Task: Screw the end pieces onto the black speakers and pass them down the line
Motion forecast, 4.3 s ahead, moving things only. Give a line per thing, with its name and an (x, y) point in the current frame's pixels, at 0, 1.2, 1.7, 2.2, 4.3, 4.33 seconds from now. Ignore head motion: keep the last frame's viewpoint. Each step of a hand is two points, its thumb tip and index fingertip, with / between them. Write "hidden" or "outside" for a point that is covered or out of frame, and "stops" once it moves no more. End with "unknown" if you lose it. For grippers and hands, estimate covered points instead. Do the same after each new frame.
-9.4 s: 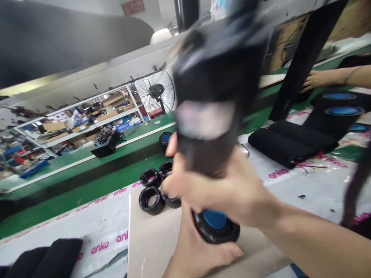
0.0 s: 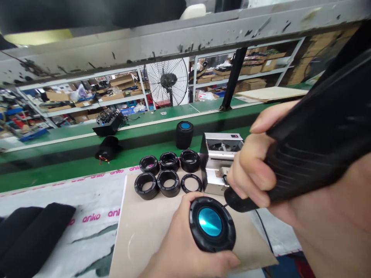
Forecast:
black speaker with blue end: (212, 225) (209, 225) (210, 222) (204, 227) (201, 222) (201, 222)
left hand: (244, 274)/(210, 201) (237, 267)/(204, 198) outside/(206, 196) outside/(212, 201) unknown

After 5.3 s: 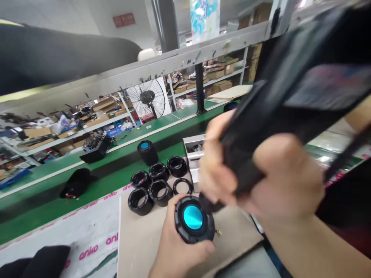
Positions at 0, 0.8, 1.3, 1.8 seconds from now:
black electric screwdriver: hidden (229, 135) (214, 145) (151, 144)
left hand: (211, 225)/(191, 197) (219, 244)/(187, 197) (218, 245)/(188, 197) (230, 257)/(190, 192)

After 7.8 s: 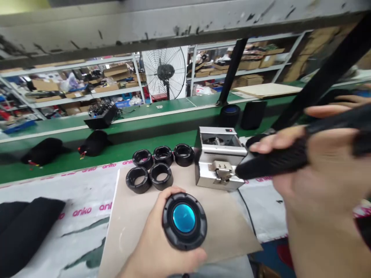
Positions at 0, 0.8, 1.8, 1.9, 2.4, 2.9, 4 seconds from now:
black electric screwdriver: (301, 148) (330, 122) hidden hidden (257, 133) hidden hidden
black speaker with blue end: (184, 220) (200, 213) (200, 213) (199, 213) (200, 212) (201, 214) (199, 211)
black plastic end ring: (184, 221) (200, 214) (200, 213) (199, 213) (200, 213) (201, 215) (199, 212)
left hand: (205, 256)/(179, 191) (220, 248)/(199, 189) (226, 249)/(202, 197) (224, 245)/(197, 186) (224, 253)/(197, 189) (236, 263)/(202, 189) (229, 259)/(194, 188)
right hand: (304, 122)/(303, 119) (331, 86)/(276, 116) unknown

